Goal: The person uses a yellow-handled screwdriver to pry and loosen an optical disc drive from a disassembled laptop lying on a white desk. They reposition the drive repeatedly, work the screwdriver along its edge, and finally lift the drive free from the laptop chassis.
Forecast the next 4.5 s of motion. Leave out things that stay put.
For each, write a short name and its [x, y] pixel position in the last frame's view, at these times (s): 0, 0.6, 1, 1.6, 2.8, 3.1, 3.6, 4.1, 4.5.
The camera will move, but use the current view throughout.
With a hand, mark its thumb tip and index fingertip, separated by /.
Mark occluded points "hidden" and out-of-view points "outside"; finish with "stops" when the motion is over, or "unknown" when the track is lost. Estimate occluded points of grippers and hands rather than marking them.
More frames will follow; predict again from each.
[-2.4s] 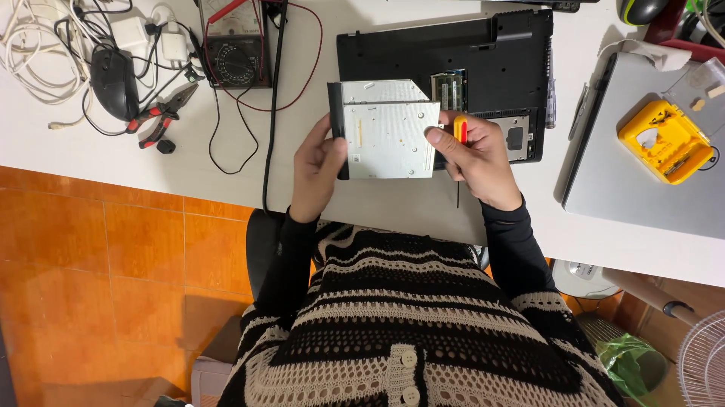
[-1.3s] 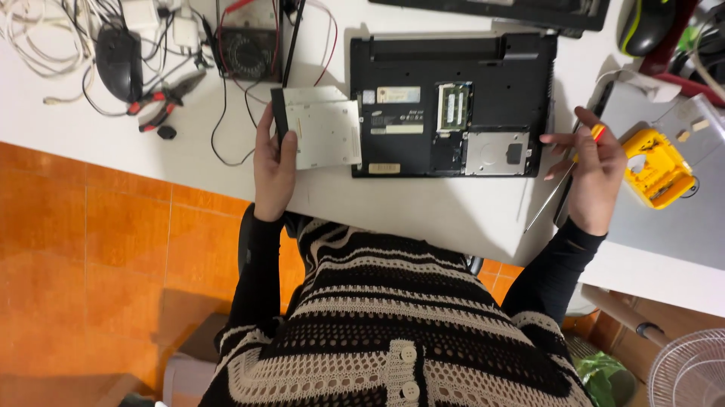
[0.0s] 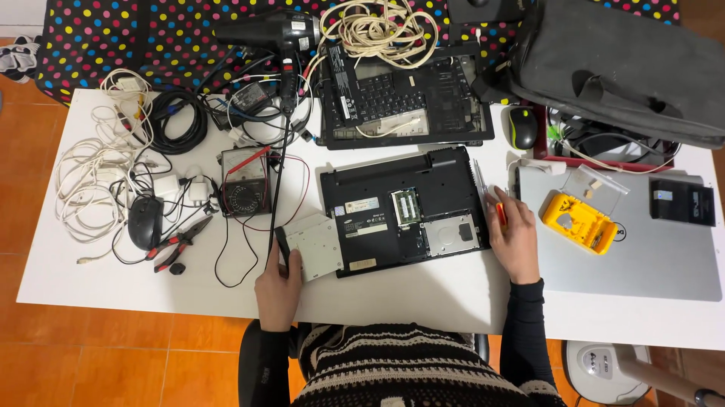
silver optical disc drive: [312, 246] [309, 252] [318, 248] [315, 247] [326, 244] [330, 244] hidden hidden hidden
yellow and red handled screwdriver: [502, 220] [496, 228] [493, 231] [490, 233] [491, 235] [488, 235] stops
left hand: [296, 253]/[272, 237] [297, 260]/[278, 245] [300, 255]/[283, 239] [295, 250]/[282, 232] [304, 252]/[296, 238] [314, 252]/[306, 236] [358, 258]/[332, 237] [382, 276]/[330, 234] [382, 277]/[331, 233]
right hand: [493, 209]/[496, 190] [484, 220]/[485, 202] [480, 221]/[482, 200] [480, 225]/[481, 205] [481, 225]/[481, 204] [480, 227]/[479, 206] [478, 227]/[475, 206] stops

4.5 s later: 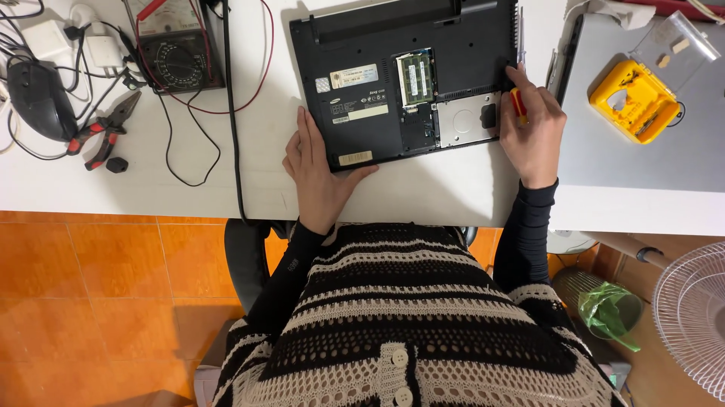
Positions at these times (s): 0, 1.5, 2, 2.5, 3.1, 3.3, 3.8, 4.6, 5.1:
yellow and red handled screwdriver: [520, 112] hidden outside outside outside [695, 88] [599, 84] [589, 92] [586, 94]
black upside-down Samsung laptop: [410, 78] [443, 68] [450, 70] stops
left hand: [377, 170]/[308, 114] [340, 152]/[283, 98] [322, 153]/[267, 96] [329, 152]/[272, 96] [475, 125]/[482, 102] [520, 89]/[531, 50] [482, 67]/[484, 55] [469, 67]/[477, 54] [462, 67]/[479, 56]

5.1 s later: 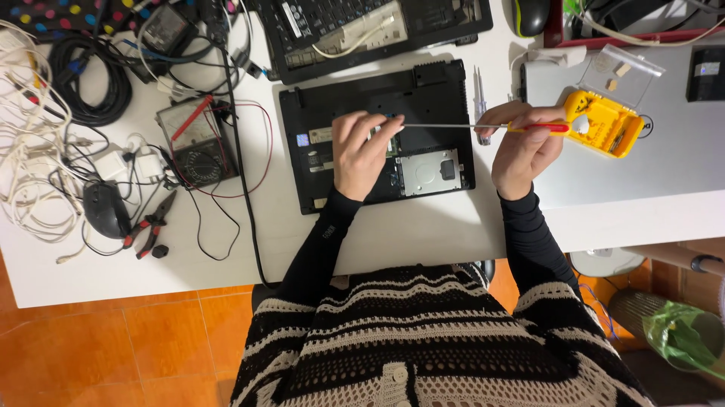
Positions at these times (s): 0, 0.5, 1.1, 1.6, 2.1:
yellow and red handled screwdriver: [501, 127] [471, 70] [428, 9] outside outside
left hand: [395, 127]/[400, 117] [404, 119]/[403, 109] [395, 115]/[399, 108] [400, 88]/[403, 77] [415, 64]/[419, 55]
right hand: [543, 130]/[527, 119] [487, 53]/[479, 50] unknown

